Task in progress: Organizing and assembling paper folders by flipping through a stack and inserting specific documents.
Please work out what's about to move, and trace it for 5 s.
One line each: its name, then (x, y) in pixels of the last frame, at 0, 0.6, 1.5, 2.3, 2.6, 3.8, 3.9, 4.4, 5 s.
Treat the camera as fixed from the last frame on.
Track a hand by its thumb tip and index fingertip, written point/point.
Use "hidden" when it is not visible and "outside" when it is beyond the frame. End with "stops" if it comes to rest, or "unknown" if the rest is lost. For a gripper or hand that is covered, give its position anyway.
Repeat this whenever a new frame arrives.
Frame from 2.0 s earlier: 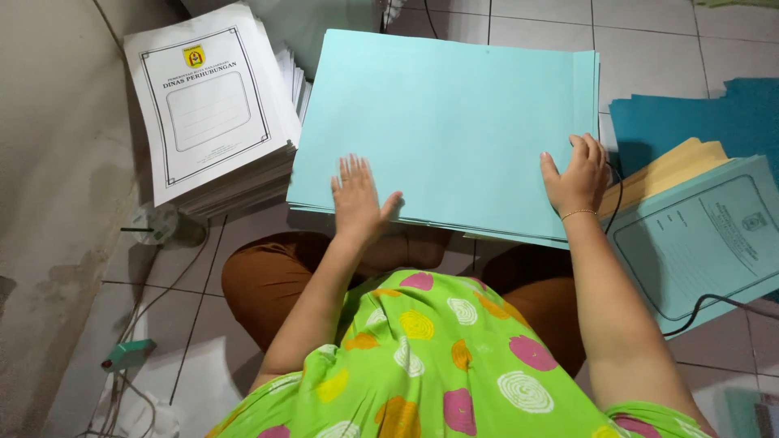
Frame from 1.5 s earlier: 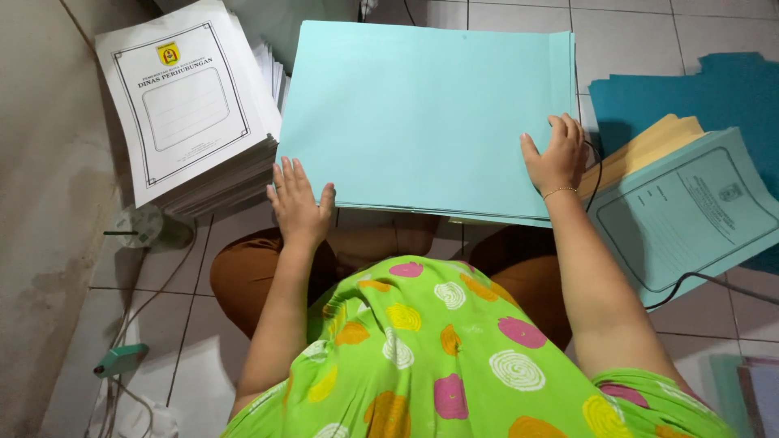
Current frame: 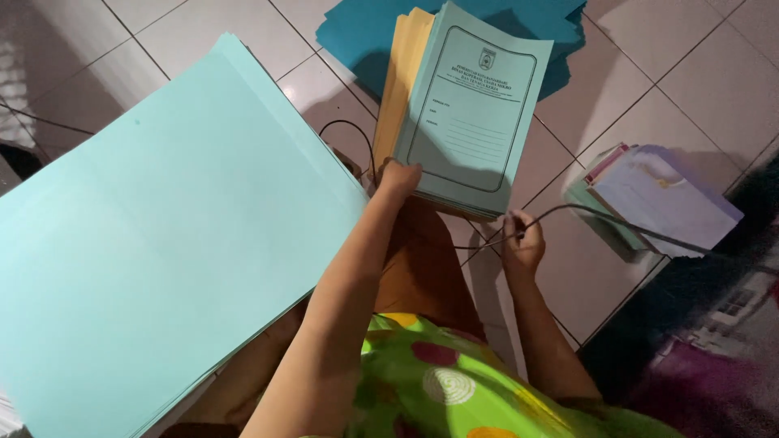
light teal printed paper folder: (475, 112) (478, 120) (310, 102) (221, 201) (230, 200) (162, 254) (160, 248) stops
left hand: (424, 166)/(397, 163) (426, 181)/(408, 173) (274, 238)/(254, 207) (235, 332)/(222, 330) (274, 322)/(235, 331) (234, 331)/(231, 320) (234, 302)/(198, 282) (242, 287)/(188, 257) (242, 287)/(187, 257)
right hand: (507, 219)/(512, 218) (511, 209)/(523, 208) (429, 151)/(431, 131) (353, 234)/(343, 195) (345, 236)/(344, 191) (304, 257)/(293, 223) (306, 255)/(298, 219) (306, 229)/(336, 176) (231, 146)/(257, 97)

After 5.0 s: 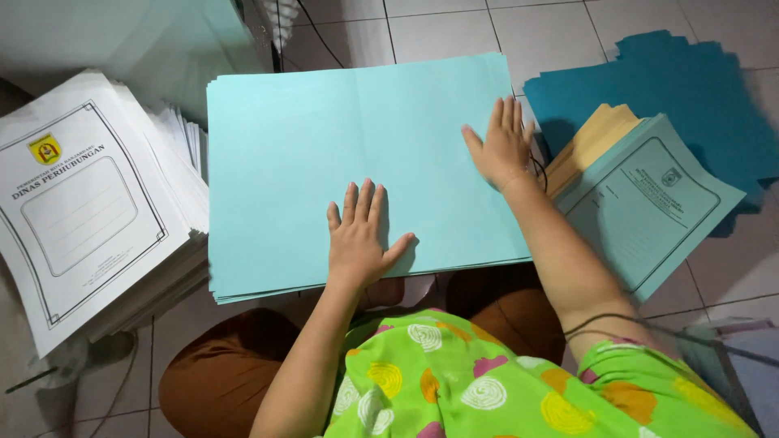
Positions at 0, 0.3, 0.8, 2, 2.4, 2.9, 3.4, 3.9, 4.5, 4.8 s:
left hand: (413, 235)/(381, 188) (413, 235)/(381, 190) (398, 221)/(373, 185) (368, 216)/(370, 184) (372, 216)/(371, 185) (371, 217)/(370, 185) (378, 211)/(367, 180) (368, 208)/(357, 178) stops
right hand: (463, 128)/(499, 104) (472, 178)/(514, 151) (465, 161)/(497, 131) (416, 276)/(424, 229) (464, 134)/(498, 104) (485, 216)/(522, 183) (458, 99)/(489, 73) (417, 248)/(433, 208) (455, 237)/(479, 206) (417, 268)/(418, 229)

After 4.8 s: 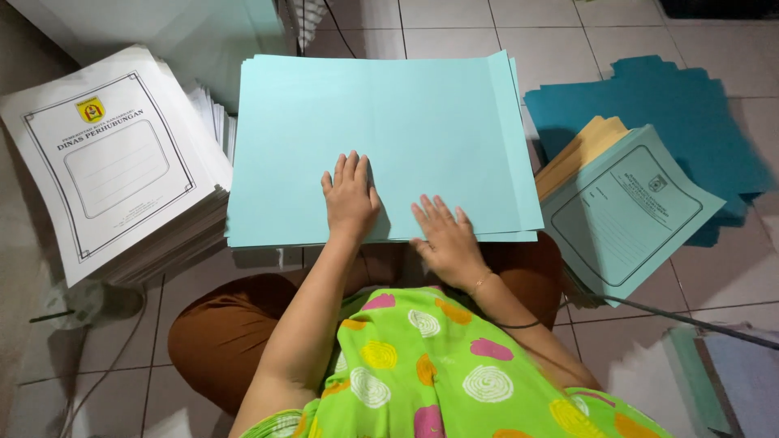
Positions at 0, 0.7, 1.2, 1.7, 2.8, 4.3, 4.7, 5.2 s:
left hand: (371, 190)/(365, 160) (375, 188)/(365, 162) (375, 186)/(364, 160) (376, 186)/(364, 161) (386, 186)/(365, 158) (398, 226)/(415, 194) (404, 116)/(386, 89) (320, 215)/(283, 190)
right hand: (413, 241)/(417, 207) (468, 106)/(495, 88) (469, 154)/(500, 131) (468, 135)/(490, 110) (404, 244)/(407, 208) (469, 157)/(493, 133) stops

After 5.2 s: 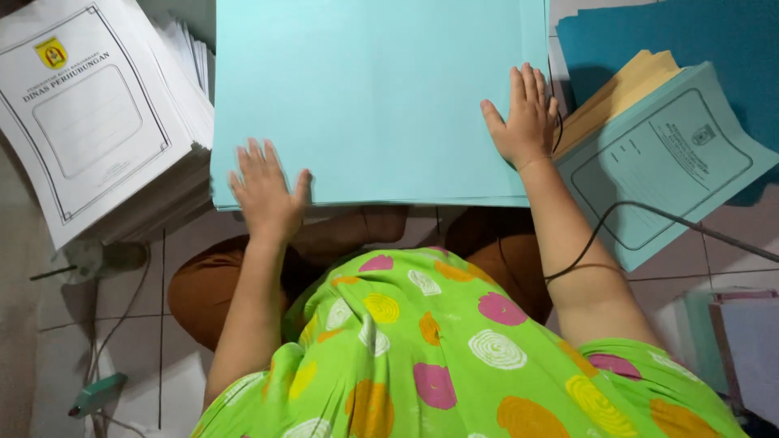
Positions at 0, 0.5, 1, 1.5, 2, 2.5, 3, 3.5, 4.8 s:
left hand: (310, 170)/(269, 141) (396, 194)/(385, 153) (371, 196)/(331, 155) (426, 46)/(392, 9) (415, 181)/(407, 127) (433, 85)/(399, 48) (295, 177)/(243, 153) (328, 191)/(285, 161) (421, 151)/(390, 102)

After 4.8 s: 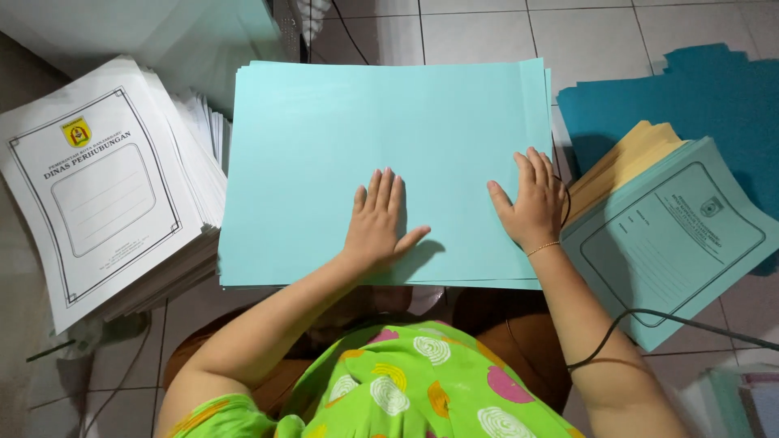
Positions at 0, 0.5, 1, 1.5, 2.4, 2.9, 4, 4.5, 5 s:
light teal printed paper folder: (669, 238) (669, 238) (669, 238) (669, 238) (680, 243) (664, 243) (755, 179) (456, 171) (453, 170)
left hand: (428, 227)/(398, 178) (436, 197)/(402, 154) (316, 255)/(262, 222) (361, 266)/(320, 226) (632, 258)/(602, 229) (608, 271)/(572, 242) (582, 231)/(581, 201) (386, 259)/(382, 243) (438, 287)/(403, 250)
right hand: (490, 185)/(515, 158) (491, 185)/(517, 159) (493, 183)/(517, 159) (493, 182)/(517, 158) (659, 299)/(662, 297) (635, 336)/(649, 345) (741, 317)/(761, 309) (536, 265)/(542, 235) (516, 265)/(538, 238)

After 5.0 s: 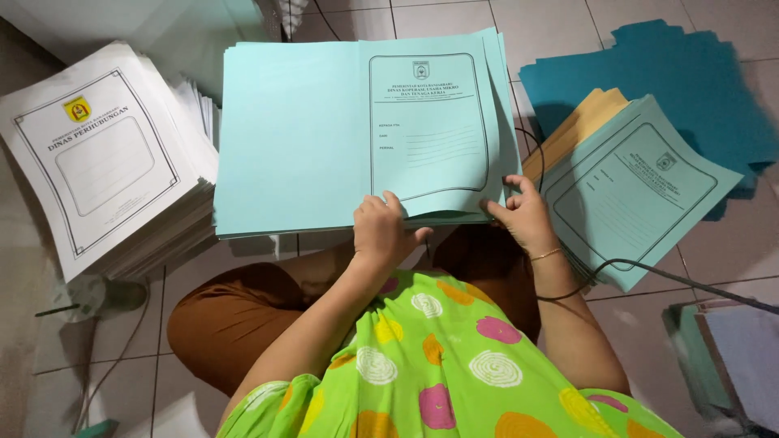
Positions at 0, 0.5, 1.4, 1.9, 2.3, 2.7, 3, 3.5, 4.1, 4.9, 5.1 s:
light teal printed paper folder: (428, 127) (381, 135) (363, 134) stops
left hand: (421, 230)/(387, 197) (347, 193)/(358, 198) (386, 175)/(363, 144) (389, 181)/(362, 145) (389, 180)/(361, 143) (389, 179)/(360, 144) (390, 177)/(359, 143) (385, 173)/(354, 141) (360, 174)/(357, 144) stops
right hand: (489, 205)/(507, 181) (473, 192)/(501, 173) (409, 198)/(435, 159) (461, 157)/(503, 135) (449, 42)/(485, 32) (467, 176)/(511, 154) (452, 78)/(489, 59) (462, 145)/(492, 118) (409, 201)/(416, 169) (452, 195)/(476, 167) (462, 162)/(488, 137)

